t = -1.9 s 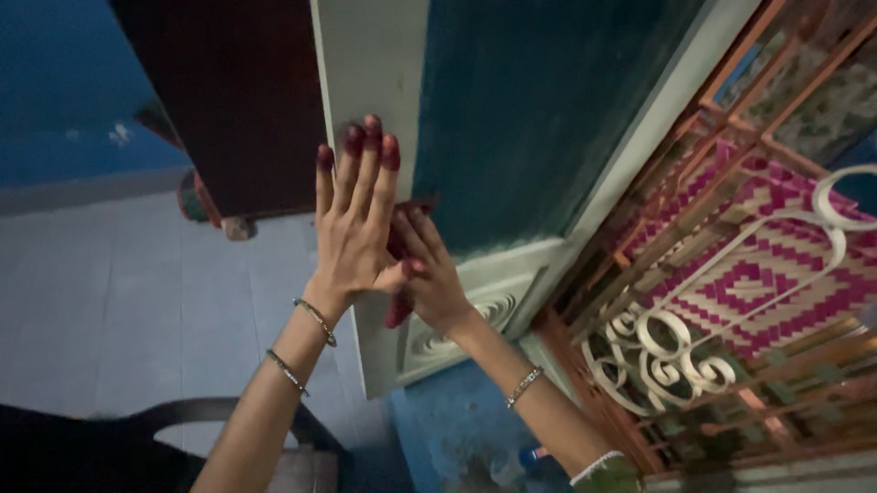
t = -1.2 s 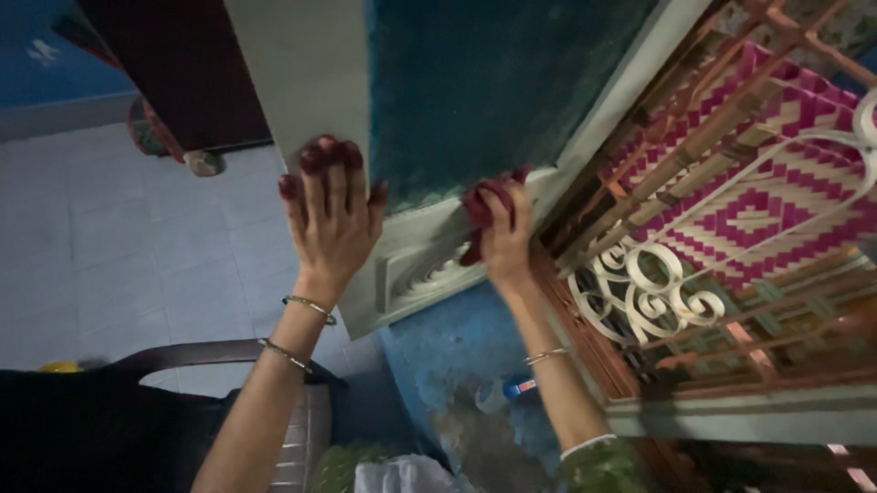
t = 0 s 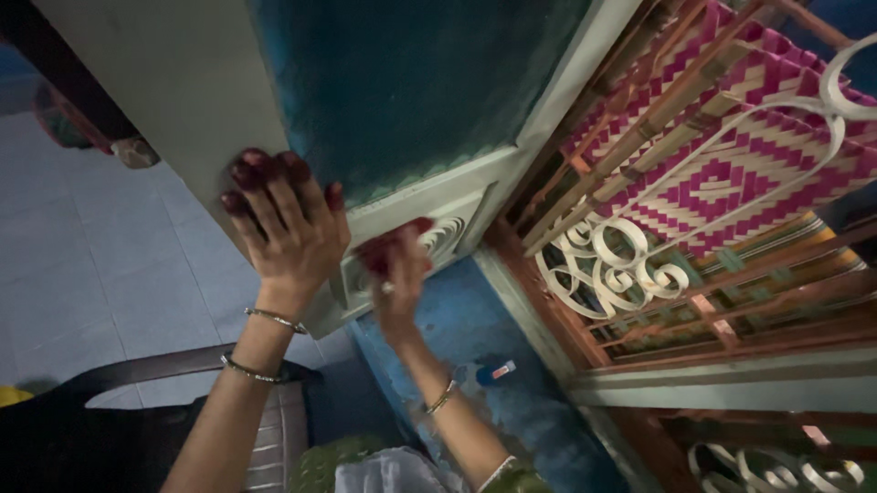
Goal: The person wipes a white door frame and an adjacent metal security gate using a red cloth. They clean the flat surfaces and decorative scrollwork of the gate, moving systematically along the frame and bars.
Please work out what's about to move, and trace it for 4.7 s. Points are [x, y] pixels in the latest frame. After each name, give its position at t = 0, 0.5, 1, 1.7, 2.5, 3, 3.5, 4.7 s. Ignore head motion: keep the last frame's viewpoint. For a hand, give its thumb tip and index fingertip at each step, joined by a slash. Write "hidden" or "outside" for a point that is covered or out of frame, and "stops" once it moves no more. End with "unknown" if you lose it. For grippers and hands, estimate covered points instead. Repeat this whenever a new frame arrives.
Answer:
red cloth: [388, 246] [449, 232] [360, 276] [371, 277] [356, 289] [399, 265] [397, 279] [441, 238]
left hand: [330, 197]/[283, 159] [330, 196]/[288, 160] [328, 193]/[290, 160] [323, 196]/[283, 157] [348, 208]/[326, 162] [351, 214]/[367, 171] [357, 217]/[374, 171] [340, 213]/[362, 167]
right hand: [370, 270]/[390, 243] [438, 239]/[449, 210] [337, 304]/[331, 285] [391, 256]/[430, 235] [337, 297]/[362, 275] [433, 230]/[450, 220] [421, 242]/[448, 225] [467, 207]/[481, 194]

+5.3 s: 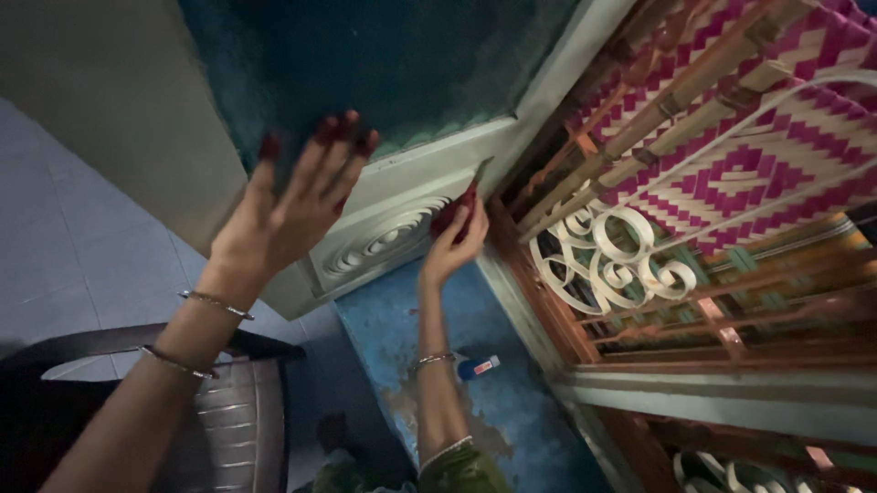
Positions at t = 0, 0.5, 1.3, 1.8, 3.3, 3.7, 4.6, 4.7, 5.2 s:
red cloth: [452, 216] [411, 263] [387, 290] [378, 284] [421, 233] [412, 245] [358, 253] [344, 265] [344, 261]
left hand: [346, 191]/[371, 134] [347, 187]/[373, 131] [354, 179]/[377, 141] [356, 177]/[371, 141] [357, 184]/[377, 137] [358, 184]/[380, 140] [359, 179]/[379, 135] stops
right hand: [460, 211]/[476, 200] [428, 248]/[443, 240] [424, 262]/[429, 258] [394, 274]/[408, 257] [426, 229]/[439, 218] [427, 226]/[435, 222] [346, 266]/[351, 250] [334, 279]/[332, 267] [335, 264]/[343, 250]

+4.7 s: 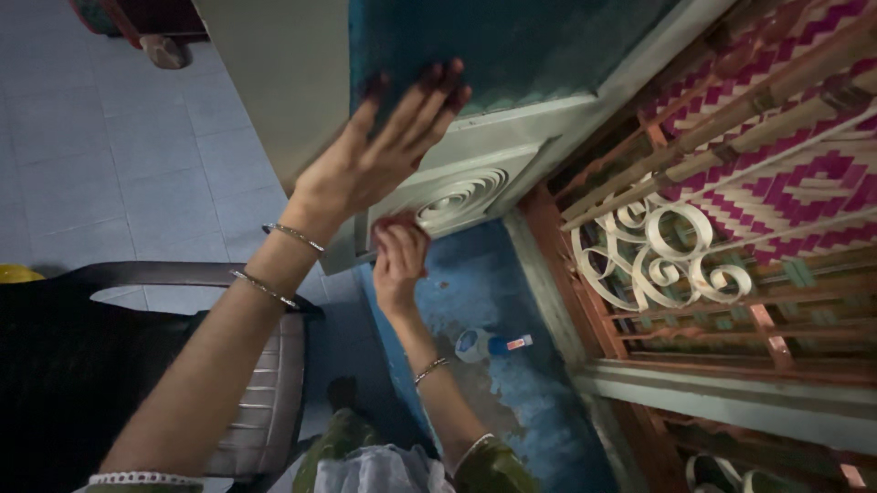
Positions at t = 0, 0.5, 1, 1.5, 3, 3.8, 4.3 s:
red cloth: [392, 227] [394, 223] [362, 244] [348, 270] [326, 212] [309, 238] [320, 249]
left hand: [423, 133]/[457, 87] [423, 133]/[454, 86] [421, 134]/[451, 82] [412, 129]/[443, 81] [328, 129]/[368, 92] [338, 129]/[371, 91] [352, 130]/[369, 91]
right hand: [382, 241]/[380, 229] [385, 225]/[394, 211] [376, 222]/[392, 204] [350, 252]/[362, 237] [334, 192]/[332, 170] [315, 220]/[308, 209] [330, 246]/[317, 225]

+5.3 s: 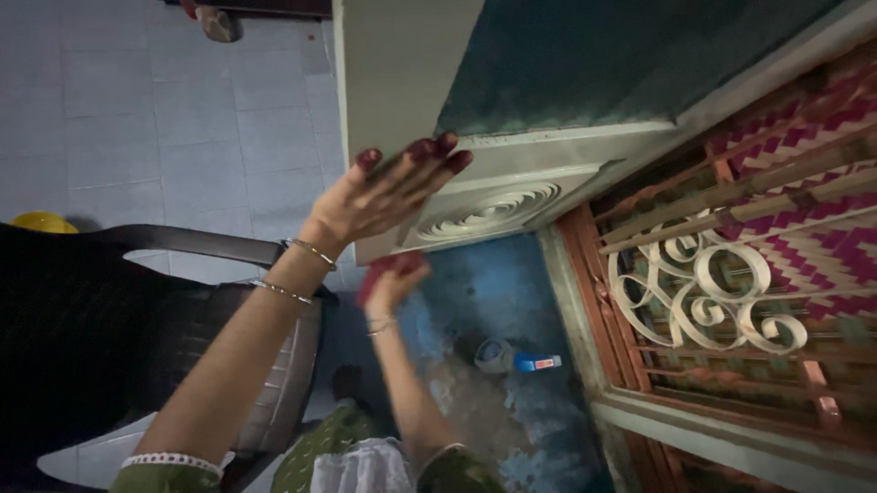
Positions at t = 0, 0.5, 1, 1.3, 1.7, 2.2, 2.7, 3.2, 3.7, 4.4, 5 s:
red cloth: [384, 273] [352, 279] [347, 274] [354, 268] [369, 292] [386, 269] [418, 292] [469, 262] [470, 264] [534, 214] [464, 250]
left hand: [443, 200]/[467, 158] [442, 187]/[469, 155] [442, 184]/[471, 154] [447, 186]/[473, 154] [445, 191]/[471, 155] [443, 191]/[465, 156] [429, 238]/[460, 207] [470, 245]/[506, 222] [437, 241]/[475, 219] [435, 229]/[471, 204] [443, 226]/[479, 204]
right hand: [405, 258]/[418, 255] [384, 254]/[390, 259] [372, 258]/[382, 261] [365, 253]/[375, 256] [402, 258]/[417, 266] [384, 267]/[401, 252] [443, 267]/[449, 254] [503, 249]/[515, 242] [508, 240]/[527, 244] [506, 233]/[511, 209] [486, 236]/[497, 225]

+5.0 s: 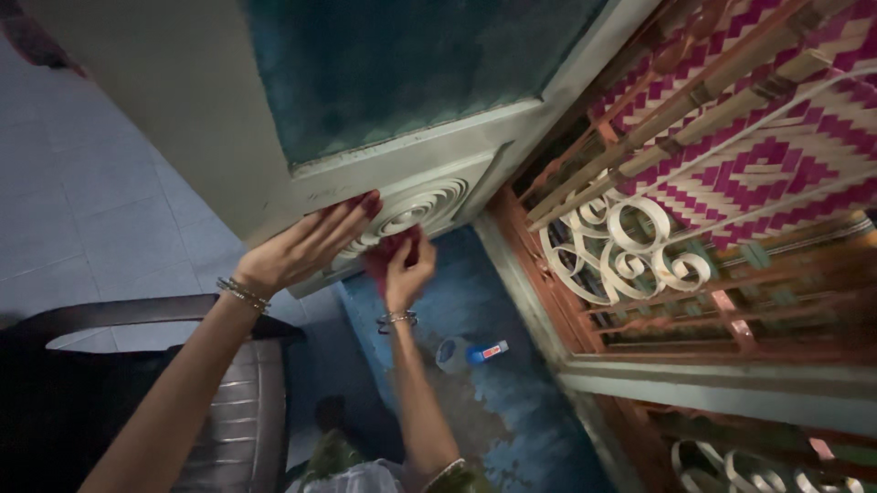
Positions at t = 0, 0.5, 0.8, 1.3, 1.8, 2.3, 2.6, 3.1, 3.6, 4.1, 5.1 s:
red cloth: [389, 256] [359, 278] [425, 228] [381, 240] [359, 255] [404, 288] [432, 210] [426, 246] [426, 251] [419, 219] [424, 214]
right hand: [408, 238]/[417, 225] [402, 233]/[394, 224] [440, 214]/[451, 202] [402, 213]/[428, 209] [355, 258]/[373, 231] [426, 253]/[427, 231] [429, 224]/[433, 206] [442, 228]/[454, 211] [443, 228]/[454, 215] [416, 201]/[434, 186] [425, 194]/[438, 196]

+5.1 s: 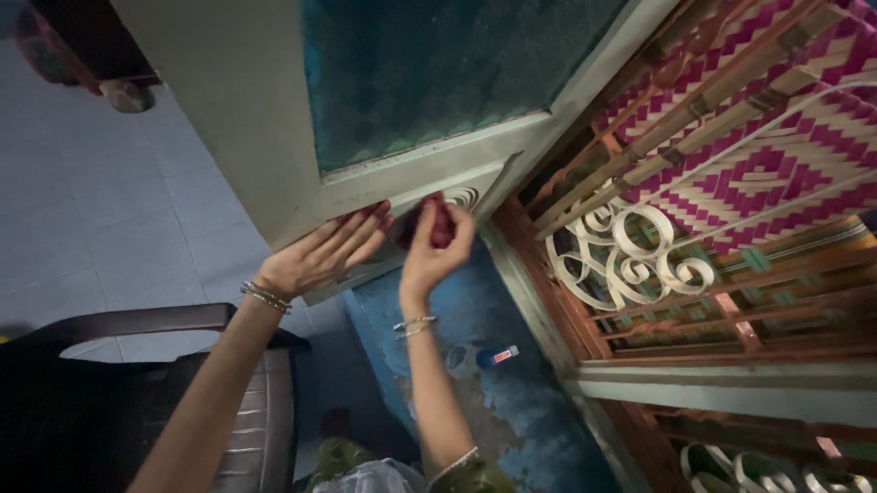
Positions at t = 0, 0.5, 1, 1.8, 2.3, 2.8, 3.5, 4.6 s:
red cloth: [430, 223] [379, 271] [370, 271] [372, 298] [370, 290] [381, 284] [420, 261] [447, 233]
left hand: [360, 251]/[387, 225] [360, 253]/[382, 228] [358, 257]/[378, 224] [355, 253]/[377, 227] [354, 260]/[380, 229] [359, 263]/[379, 230] [354, 245]/[380, 223] [352, 234]/[373, 210]
right hand: [431, 204]/[444, 205] [381, 243]/[395, 236] [353, 271]/[357, 262] [397, 266]/[401, 258] [417, 251]/[419, 256] [424, 247]/[431, 249] [436, 238]/[444, 238] [463, 203]/[472, 198]

